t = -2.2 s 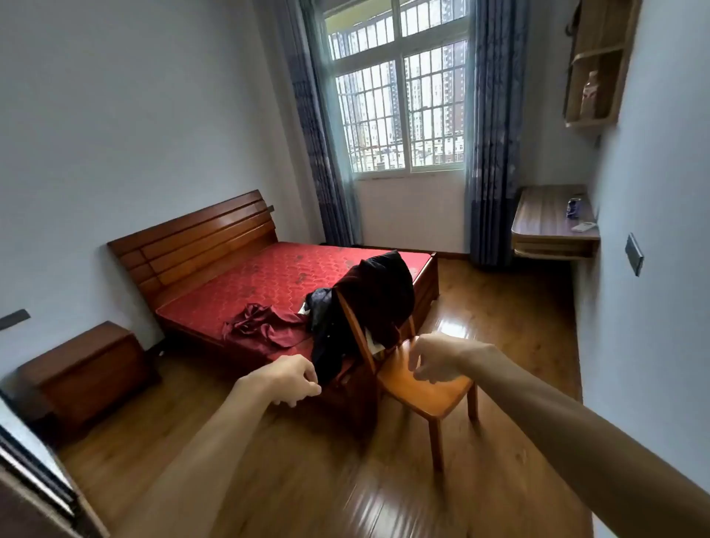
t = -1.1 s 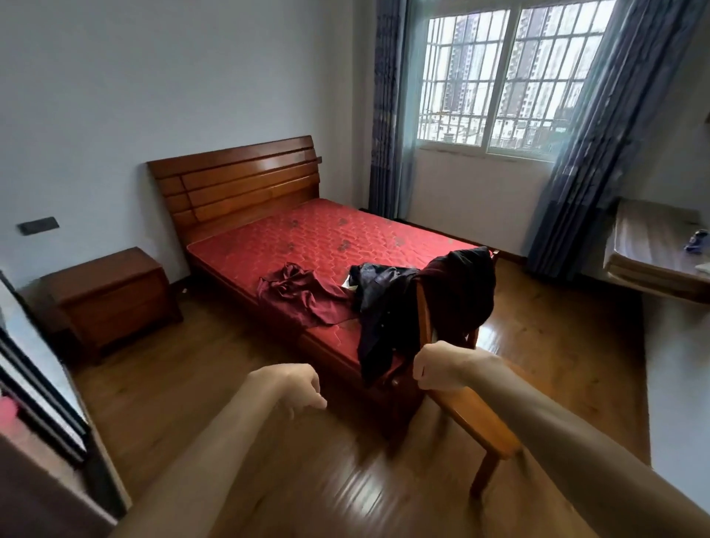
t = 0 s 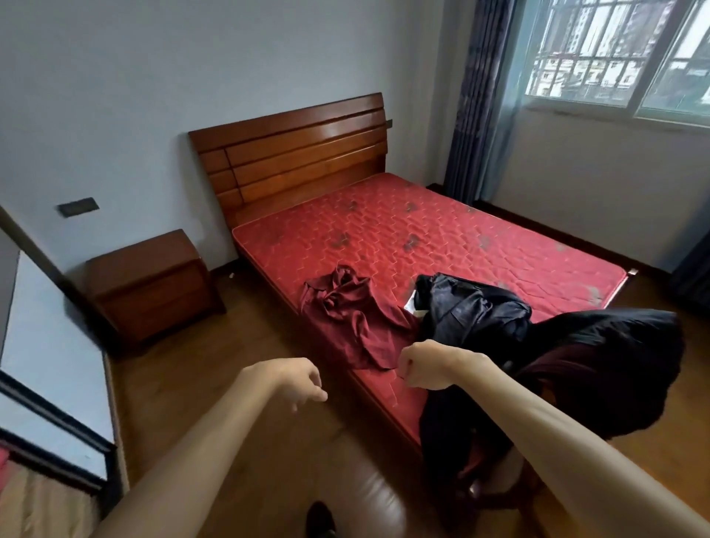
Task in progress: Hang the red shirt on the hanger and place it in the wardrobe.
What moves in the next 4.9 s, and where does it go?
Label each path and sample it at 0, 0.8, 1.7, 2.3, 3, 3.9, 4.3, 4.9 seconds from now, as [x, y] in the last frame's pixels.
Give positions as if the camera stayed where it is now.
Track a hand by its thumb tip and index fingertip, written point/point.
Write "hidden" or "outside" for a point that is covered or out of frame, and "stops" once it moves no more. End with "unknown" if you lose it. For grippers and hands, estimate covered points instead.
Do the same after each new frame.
dark red shirt: [355, 319] [355, 319] [355, 319] [349, 323] [347, 289] [370, 198] [383, 166] [409, 151]
left hand: [326, 396]/[318, 395] [306, 268]/[304, 272] [334, 246]/[333, 250] [338, 272]/[332, 274] [344, 232]/[345, 235] [355, 140]/[358, 138] [365, 108]/[375, 110] [409, 86]/[416, 86]
right hand: [410, 376]/[417, 381] [360, 260]/[359, 263] [360, 253]/[359, 260] [347, 274]/[352, 277] [351, 245]/[350, 234] [413, 146]/[408, 146] [417, 81]/[410, 84] [425, 64]/[420, 67]

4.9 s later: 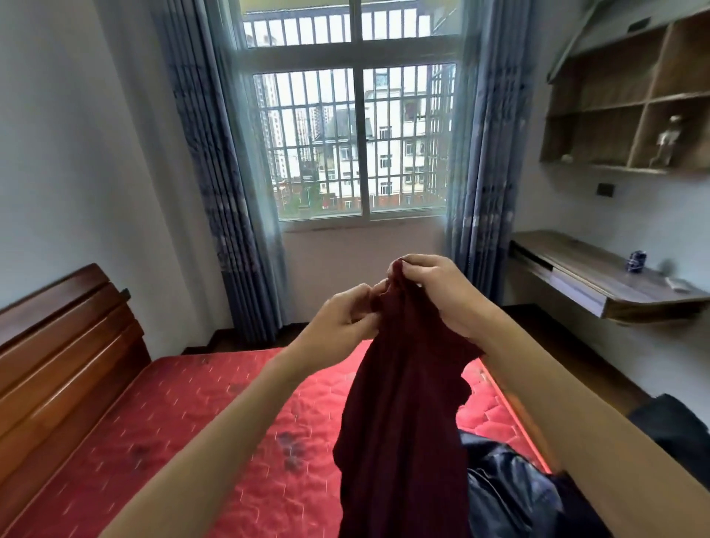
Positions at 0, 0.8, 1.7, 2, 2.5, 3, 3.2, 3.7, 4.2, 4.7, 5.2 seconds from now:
dark red shirt: [405, 416] [342, 440] [522, 522] outside hidden hidden hidden hidden hidden hidden hidden
left hand: [384, 318]/[381, 310] [295, 327]/[292, 300] [450, 411]/[434, 385] [571, 406]/[547, 392] outside unknown
right hand: [395, 273]/[389, 281] [429, 355]/[420, 307] [631, 451]/[685, 459] outside unknown

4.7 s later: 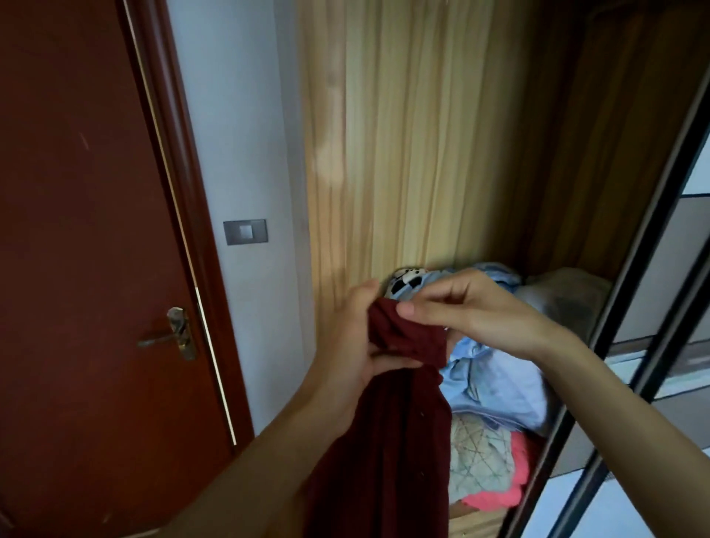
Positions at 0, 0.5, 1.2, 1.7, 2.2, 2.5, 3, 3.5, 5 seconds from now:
dark red shirt: [388, 438] [441, 256] [398, 196] [408, 214] [417, 298] [418, 366] [504, 461] [583, 500] outside
blue wire hanger: hidden outside outside outside [437, 139] [539, 234] [663, 353] [588, 393] [389, 412]
left hand: [377, 282]/[411, 309] [417, 154]/[429, 147] [373, 92]/[385, 78] [386, 112]/[404, 98] [405, 209]/[424, 202] [404, 260]/[404, 258] [450, 285]/[453, 317] [567, 315]/[549, 354] [349, 351]/[343, 381]
right hand: [405, 307]/[403, 328] [458, 26]/[420, 94] outside outside [422, 91]/[413, 93] [522, 166]/[499, 187] [601, 282]/[602, 317] [536, 338]/[526, 335] [419, 460]/[470, 369]

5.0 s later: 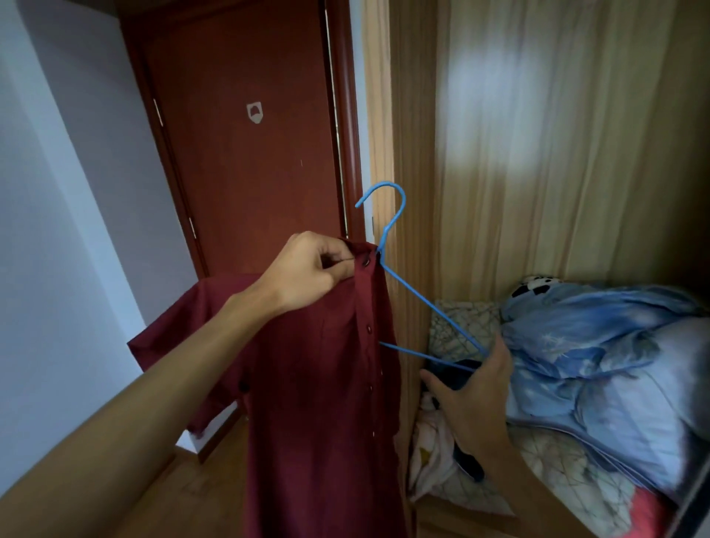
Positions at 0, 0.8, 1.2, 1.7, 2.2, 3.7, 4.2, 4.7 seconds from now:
dark red shirt: [311, 388] [287, 412] [319, 420] [335, 423] [363, 408] [539, 144] [494, 69] [499, 78]
blue wire hanger: [372, 305] [263, 335] [300, 350] [282, 338] [314, 307] [519, 22] outside outside
left hand: [353, 266]/[346, 278] [234, 299]/[240, 308] [281, 321]/[282, 328] [281, 328]/[286, 335] [354, 332]/[365, 333] [461, 78]/[463, 73] outside outside
right hand: [420, 374]/[490, 334] [413, 386]/[411, 392] [374, 328]/[366, 337] [352, 332]/[345, 311] [348, 332]/[376, 354] [541, 4]/[540, 21] outside outside

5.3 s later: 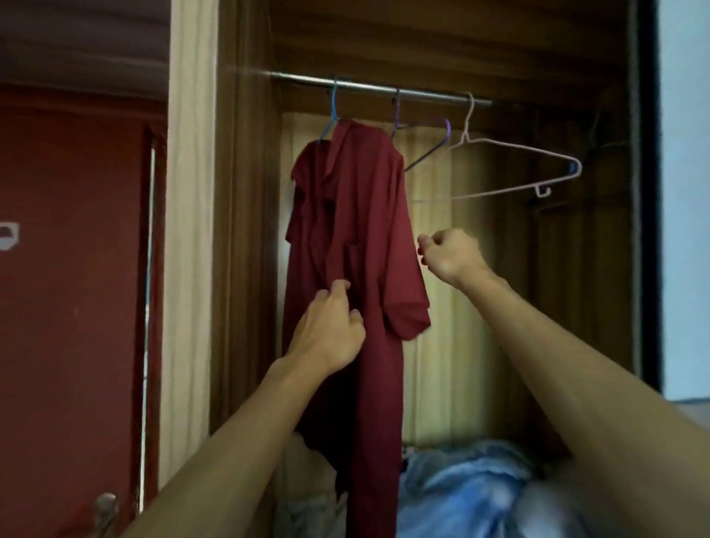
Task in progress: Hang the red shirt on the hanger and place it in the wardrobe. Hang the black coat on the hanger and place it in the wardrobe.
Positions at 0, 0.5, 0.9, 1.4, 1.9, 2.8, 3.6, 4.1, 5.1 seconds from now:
left hand: [355, 307]/[349, 278] outside unknown
right hand: [425, 233]/[423, 258] outside unknown

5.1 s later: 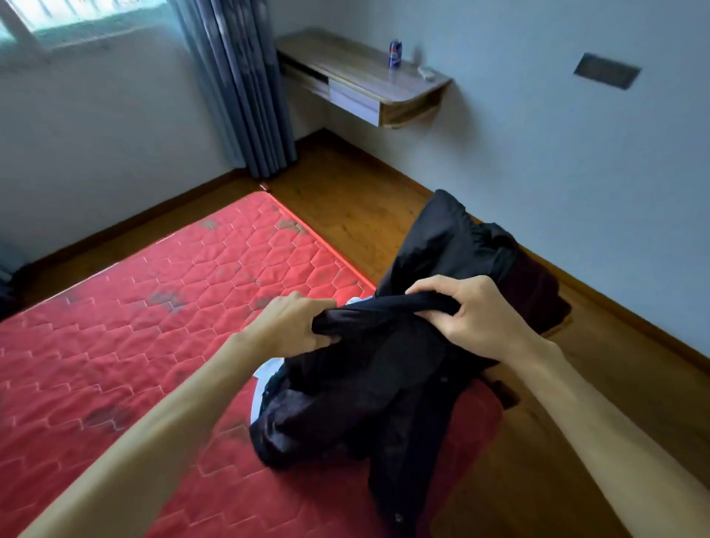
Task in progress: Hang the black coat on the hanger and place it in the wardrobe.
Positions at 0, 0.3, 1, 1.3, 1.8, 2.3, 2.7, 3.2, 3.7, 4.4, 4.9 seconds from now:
black coat: [366, 388] [361, 362] [213, 333] [203, 370] [254, 295] [234, 276] [209, 352] [247, 335] [305, 292] [199, 401] [196, 430]
left hand: [336, 338]/[325, 326] [244, 256]/[260, 234] [16, 143]/[79, 101] [15, 146]/[76, 94] [135, 387]/[30, 393] [122, 332]/[113, 329] [102, 262]/[77, 249] [118, 400]/[95, 391] [128, 292]/[138, 316] [65, 262]/[3, 325] outside
right hand: [421, 313]/[410, 296] [401, 264]/[405, 244] [329, 322]/[319, 324] [150, 344]/[179, 288] [151, 187]/[168, 193] [242, 158]/[254, 166] [93, 343]/[32, 160] [103, 233]/[111, 197] [294, 132]/[342, 113] [230, 295]/[195, 243] [179, 422]/[186, 380]

